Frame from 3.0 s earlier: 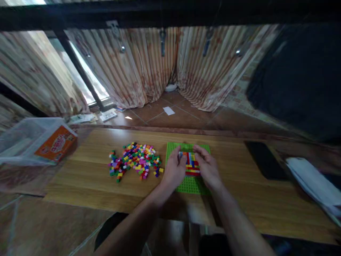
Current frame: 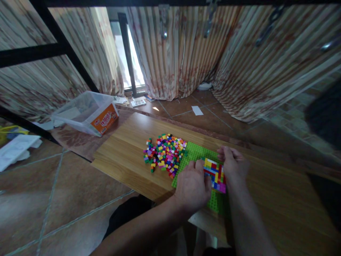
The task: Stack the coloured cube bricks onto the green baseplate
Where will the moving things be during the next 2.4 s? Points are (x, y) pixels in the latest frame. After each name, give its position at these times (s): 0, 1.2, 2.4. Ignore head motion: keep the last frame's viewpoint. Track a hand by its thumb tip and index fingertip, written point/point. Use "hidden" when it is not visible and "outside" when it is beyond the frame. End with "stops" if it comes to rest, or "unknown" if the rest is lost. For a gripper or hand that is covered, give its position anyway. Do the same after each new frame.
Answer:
green baseplate with brick structure: (204, 177) (215, 189) (221, 183)
left hand: (208, 178)/(206, 167) (230, 202)/(219, 172) (226, 181)/(221, 172)
right hand: (226, 146)/(220, 148) (222, 154)/(222, 156) (183, 178)/(184, 181)

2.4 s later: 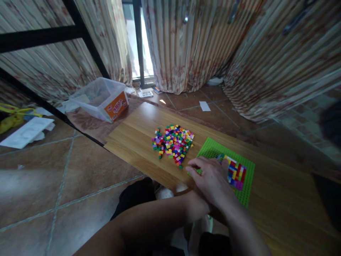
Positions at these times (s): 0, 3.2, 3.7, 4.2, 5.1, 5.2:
yellow brick: hidden hidden hidden (179, 126) (228, 150) (232, 151)
right hand: (189, 165)/(189, 168) (182, 129)/(180, 128) (176, 130)/(172, 127) (179, 128)/(179, 128) (232, 153)/(227, 152) (238, 152)/(232, 153)

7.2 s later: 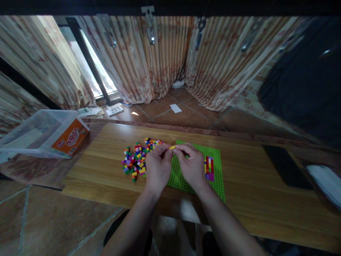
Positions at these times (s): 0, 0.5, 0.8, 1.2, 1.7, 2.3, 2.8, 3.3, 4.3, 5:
yellow brick: (174, 147) (198, 145) (205, 148) (199, 152) (194, 152) (193, 152) (192, 152) (192, 152) (191, 157) (193, 155)
yellow brick: (171, 148) (175, 149) (180, 150) (184, 153) (184, 155) hidden hidden hidden (189, 155) (193, 153)
left hand: (173, 151)/(174, 149) (178, 149)/(178, 145) (184, 152)/(184, 151) (189, 155)/(186, 156) (184, 158)/(189, 153) (188, 161)/(193, 153) (188, 161)/(194, 153) (187, 161)/(193, 153) (189, 159)/(192, 148) (187, 164)/(193, 155)
right hand: (175, 149)/(171, 150) (200, 146)/(196, 146) (207, 148)/(205, 150) (202, 152)/(198, 154) (197, 152)/(193, 154) (195, 151)/(191, 155) (195, 152)/(191, 155) (195, 151)/(191, 155) (193, 158)/(187, 157) (196, 155)/(195, 155)

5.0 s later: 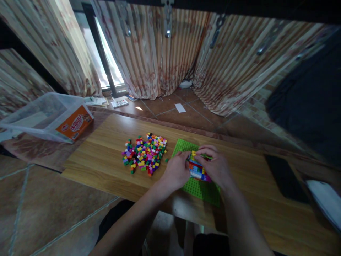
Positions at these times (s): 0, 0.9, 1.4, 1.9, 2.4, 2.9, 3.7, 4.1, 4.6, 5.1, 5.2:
black brick: hidden hidden hidden hidden (154, 134) (186, 150) (198, 147) (203, 145) (206, 146) hidden hidden
left hand: (186, 163)/(193, 155) (189, 166)/(194, 159) (161, 140)/(165, 136) (148, 138)/(152, 135) (156, 136)/(156, 135) (186, 153)/(185, 148) (148, 151)/(151, 150) (133, 162)/(136, 156) (137, 158)/(139, 157) (165, 160)/(163, 156) (169, 161)/(167, 157)
right hand: (196, 155)/(196, 155) (192, 155)/(192, 152) (204, 150)/(203, 149) (207, 150)/(205, 150) (211, 145)/(208, 145) (189, 151)/(184, 149) (200, 149)/(197, 146) (205, 147)/(203, 145) (208, 146)/(207, 142) (181, 154)/(176, 147) (176, 155)/(170, 147)

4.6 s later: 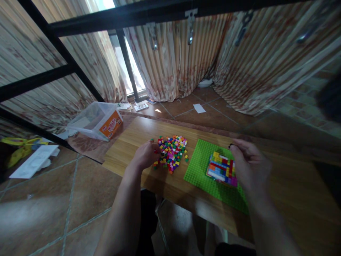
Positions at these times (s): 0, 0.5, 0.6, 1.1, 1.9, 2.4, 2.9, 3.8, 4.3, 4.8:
black brick: (231, 146) hidden hidden hidden hidden (204, 148) (230, 154) (222, 154) stops
black brick: hidden (187, 152) (190, 153) (189, 149) (176, 143) (184, 146) (206, 155) (216, 156) stops
left hand: (160, 155)/(161, 155) (187, 157)/(184, 153) (191, 158)/(189, 154) (191, 153)/(191, 149) (175, 146)/(180, 143) (184, 148)/(185, 147) (204, 157)/(207, 157) (212, 157)/(218, 158) (210, 158)/(216, 156) (213, 158)/(216, 155)
right hand: (233, 146)/(232, 142) (203, 152)/(197, 146) (198, 153)/(192, 145) (193, 150)/(188, 150) (185, 152)/(181, 153) (207, 148)/(201, 146) (232, 156)/(228, 155) (225, 155)/(219, 153) (223, 154)/(218, 151) (223, 151)/(217, 152)

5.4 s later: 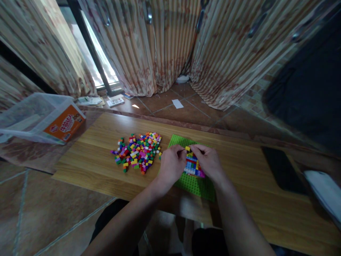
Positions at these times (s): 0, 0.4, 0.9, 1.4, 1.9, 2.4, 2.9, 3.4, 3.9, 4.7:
small white brick: hidden hidden hidden hidden hidden hidden (177, 147) (190, 154) (191, 151) (190, 150)
left hand: (184, 152)/(187, 154) (184, 152)/(188, 155) (182, 153)/(187, 157) (153, 134)/(157, 133) (139, 132)/(142, 131) (142, 134)/(144, 133) (149, 136)/(151, 135) (161, 140)/(164, 139) (160, 141)/(164, 140) (164, 147)/(170, 146)
right hand: (191, 146)/(187, 149) (191, 147)/(186, 150) (195, 143)/(188, 148) (206, 141)/(198, 142) (161, 157)/(157, 155) (158, 153)/(156, 153) (178, 149)/(175, 147) (191, 154)/(189, 155) (190, 152)/(191, 152) (189, 153)/(192, 150)

